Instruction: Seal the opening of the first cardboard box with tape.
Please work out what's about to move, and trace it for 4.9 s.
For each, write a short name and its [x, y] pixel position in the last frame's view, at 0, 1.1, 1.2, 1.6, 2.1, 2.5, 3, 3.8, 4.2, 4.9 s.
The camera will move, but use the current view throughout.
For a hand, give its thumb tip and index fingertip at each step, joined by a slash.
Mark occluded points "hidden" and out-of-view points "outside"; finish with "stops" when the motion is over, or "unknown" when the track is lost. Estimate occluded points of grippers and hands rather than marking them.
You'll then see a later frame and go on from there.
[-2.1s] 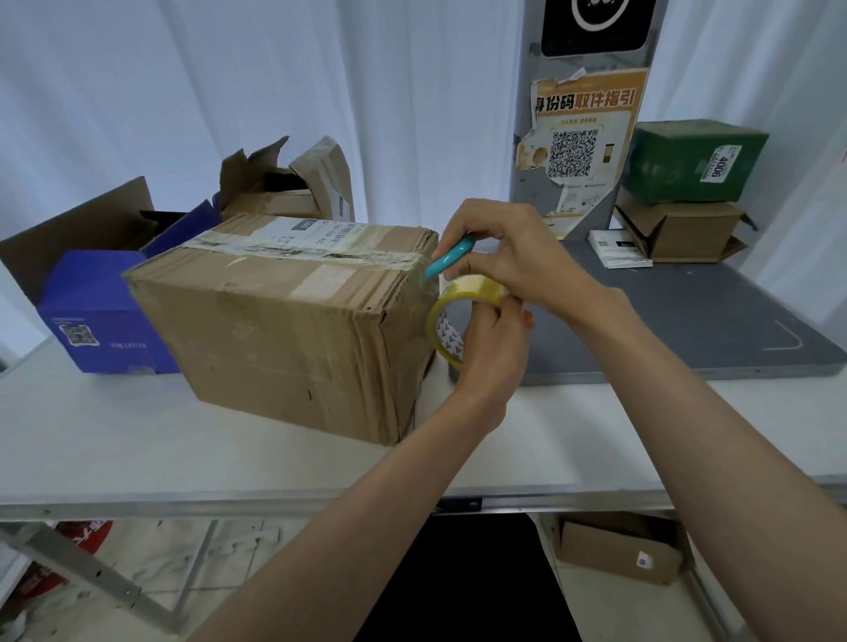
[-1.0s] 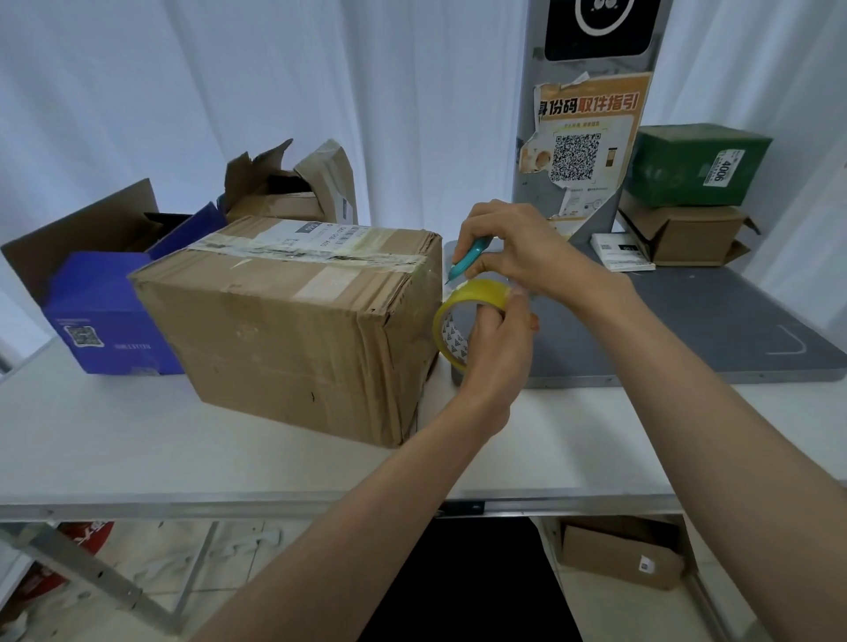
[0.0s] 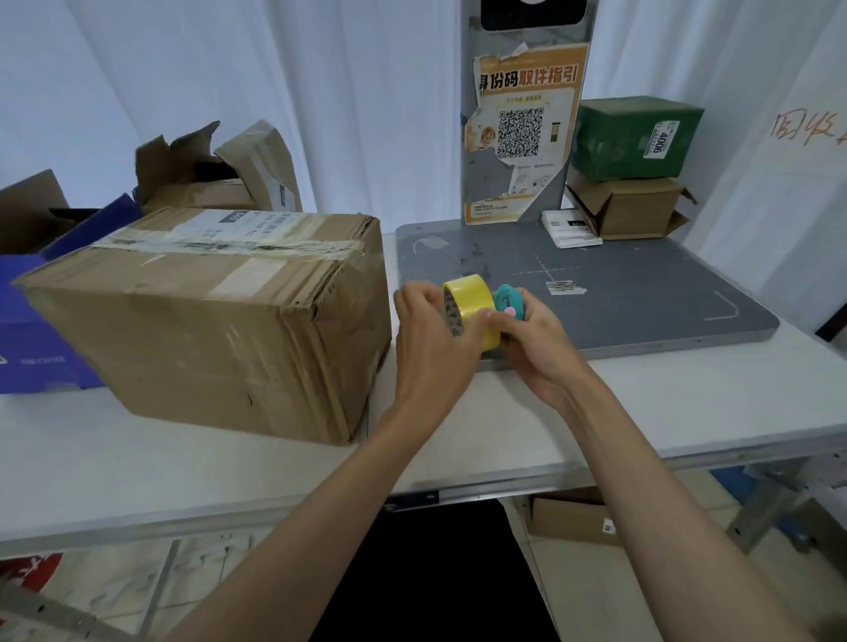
yellow tape roll: [471, 314] [495, 301] [494, 300] [507, 304] [491, 309] [479, 313] stops
small teal box cutter: [510, 303] [550, 324] [550, 325] [557, 330] [478, 323] [406, 381] [363, 390] stops
left hand: [484, 305]/[447, 295] [480, 275]/[477, 274] [485, 278]/[478, 276] [502, 283]/[452, 260] [489, 259]/[464, 249] [393, 137]/[408, 132] [333, 209]/[362, 210] [340, 223]/[363, 219] [346, 232]/[366, 226] [343, 231]/[365, 225]
right hand: [475, 315]/[485, 303] [489, 326]/[522, 328] [491, 327]/[521, 328] [504, 336]/[526, 335] [464, 332]/[465, 328] [405, 389]/[403, 367] [397, 225]/[380, 271] [355, 266]/[359, 275] [353, 275]/[368, 290] [346, 268]/[373, 287]

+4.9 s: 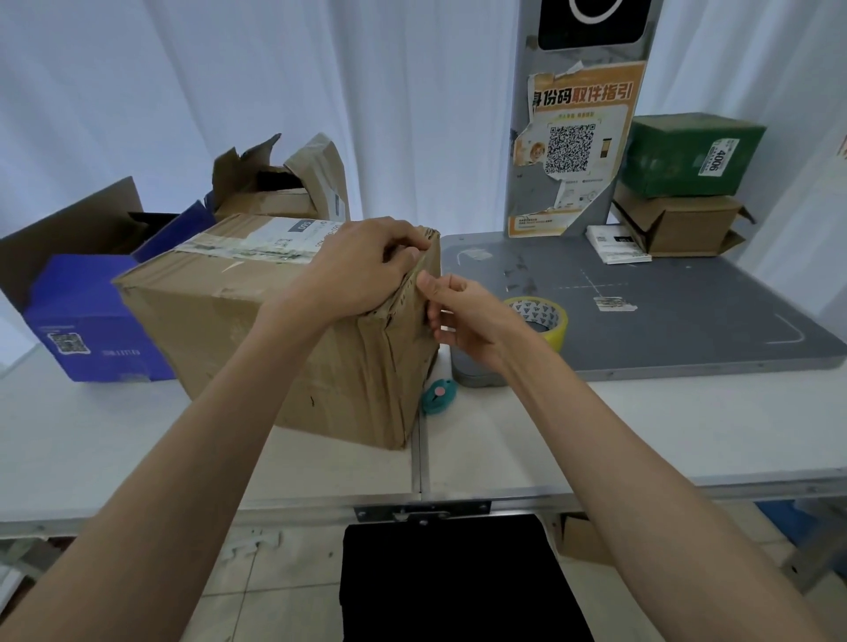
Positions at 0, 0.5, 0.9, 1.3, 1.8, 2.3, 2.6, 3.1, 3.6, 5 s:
left hand: [412, 243]/[431, 238] [393, 243]/[419, 217] [340, 211]/[350, 186] [316, 229]/[264, 209] [219, 250]/[168, 292] [291, 244]/[195, 238] [243, 245]/[199, 271] [316, 255]/[246, 205] [228, 245]/[208, 273] [203, 245]/[201, 250]
right hand: [412, 279]/[433, 298] [421, 252]/[430, 262] [383, 197]/[360, 240] [377, 231]/[353, 230] [379, 235]/[385, 219] [352, 246]/[406, 214] [420, 244]/[424, 217] [392, 261]/[423, 215] [424, 240]/[422, 219] [433, 231]/[421, 248]

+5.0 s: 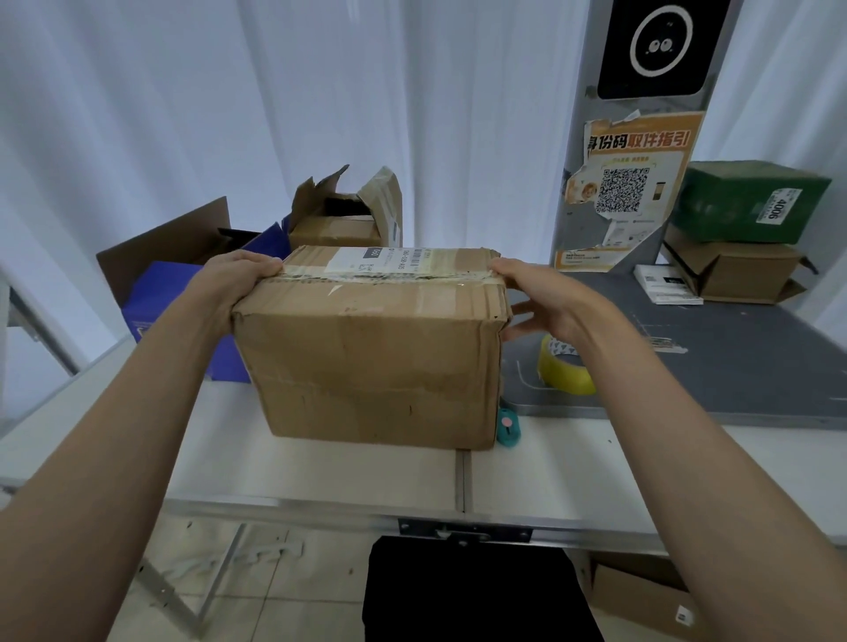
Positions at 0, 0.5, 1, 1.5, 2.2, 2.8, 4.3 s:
left hand: [284, 262]/[281, 266] [317, 262]/[281, 274] [386, 268]/[298, 243] [319, 257]/[300, 288] [297, 255]/[299, 288] [286, 262]/[286, 291] [301, 276]/[288, 268]
right hand: [490, 262]/[476, 277] [462, 267]/[468, 288] [450, 271]/[470, 280] [488, 263]/[476, 284] [479, 264]/[470, 286] [485, 268]/[471, 293] [458, 277]/[482, 287]

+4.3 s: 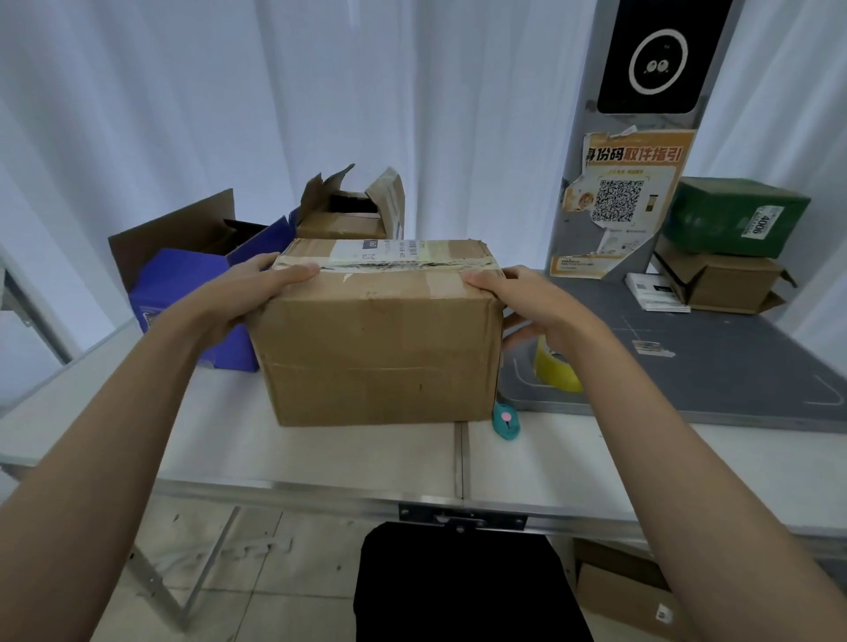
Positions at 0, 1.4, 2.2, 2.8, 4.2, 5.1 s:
taped cardboard box with white shipping label: [381, 330] [404, 347] [422, 344] [423, 352] [419, 344] [436, 328]
left hand: [314, 266]/[298, 259] [402, 279]/[341, 277] [435, 254]/[378, 216] [430, 235]/[385, 227] [416, 343]/[430, 302] [438, 317]/[438, 296]
right hand: [465, 273]/[486, 285] [415, 249]/[464, 239] [417, 248]/[466, 221] [443, 232]/[462, 239] [422, 283]/[424, 269] [449, 270]/[446, 259]

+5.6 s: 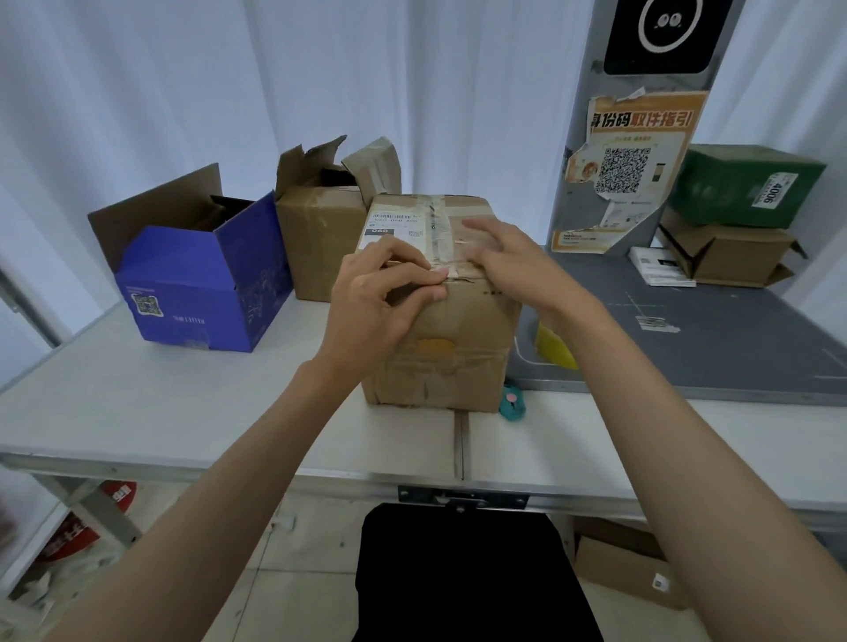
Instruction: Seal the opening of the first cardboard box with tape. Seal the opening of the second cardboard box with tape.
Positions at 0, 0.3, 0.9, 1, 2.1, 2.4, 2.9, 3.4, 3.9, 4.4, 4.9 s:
taped cardboard box with white shipping label: [437, 302] [470, 294] [464, 240] [461, 234] [465, 144] stops
brown cardboard box with open flaps: [331, 229] [331, 229] [331, 229] [331, 229] [338, 226] [337, 226] [330, 238] [309, 281] [321, 328] [334, 334] [367, 322]
yellow tape roll: [560, 343] [570, 341] [562, 330] [558, 325] [517, 268] [515, 262] [494, 263] [478, 274] [449, 261] [461, 250] [513, 236]
left hand: [441, 287]/[436, 272] [443, 284]/[439, 269] [442, 240]/[441, 233] [441, 234]/[440, 227] [366, 211]/[335, 188] [384, 204]/[360, 185] [373, 203]/[352, 210] [365, 225]/[349, 247] [432, 215]/[388, 260] [419, 220]/[378, 234] [364, 269]/[366, 229]
right hand: [471, 238]/[460, 216] [554, 311]/[555, 320] [558, 333]/[559, 341] [559, 332]/[556, 335] [495, 267]/[502, 258] [484, 265]/[482, 250] [464, 261]/[459, 249] [439, 275]/[437, 265] [394, 274]/[391, 265] [396, 269]/[419, 270] [459, 250]/[474, 251]

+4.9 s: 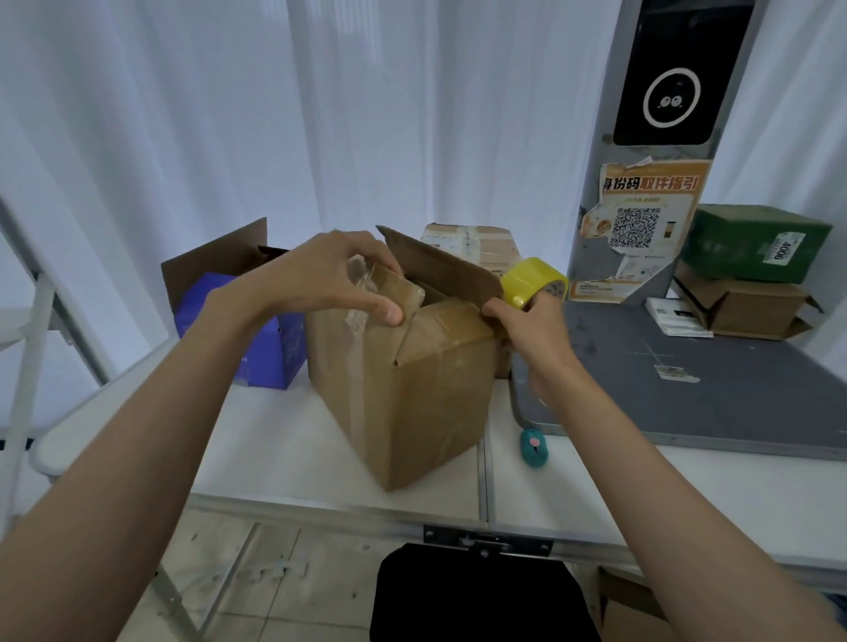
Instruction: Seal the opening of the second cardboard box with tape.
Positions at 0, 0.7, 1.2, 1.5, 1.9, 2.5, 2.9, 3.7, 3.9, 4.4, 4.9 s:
brown cardboard box with open flaps: [404, 364] [409, 358] [423, 350] [424, 351] [432, 347] [430, 347] [427, 354] [425, 351] [407, 345] [350, 312] [367, 294]
yellow tape roll: [535, 290] [560, 283] [572, 285] [571, 288] [567, 280] [568, 283] [571, 287] [564, 288] [523, 289] [572, 268] [564, 281]
left hand: [405, 317]/[406, 283] [459, 316]/[451, 303] [503, 311]/[482, 278] [466, 312]/[426, 300] [471, 302]/[421, 314] [481, 315]/[461, 232] [495, 318]/[481, 280] [492, 352]/[474, 297] [415, 350]/[444, 277] [350, 278]/[372, 256] [443, 250]/[425, 260]
right hand: [485, 301]/[498, 302] [503, 278]/[519, 286] [506, 302]/[523, 282] [507, 308]/[527, 289] [504, 301]/[525, 282] [514, 297]/[524, 283] [513, 294]/[516, 281] [518, 307]/[516, 292] [483, 310]/[481, 301] [512, 256]/[529, 258] [509, 268]/[526, 259]

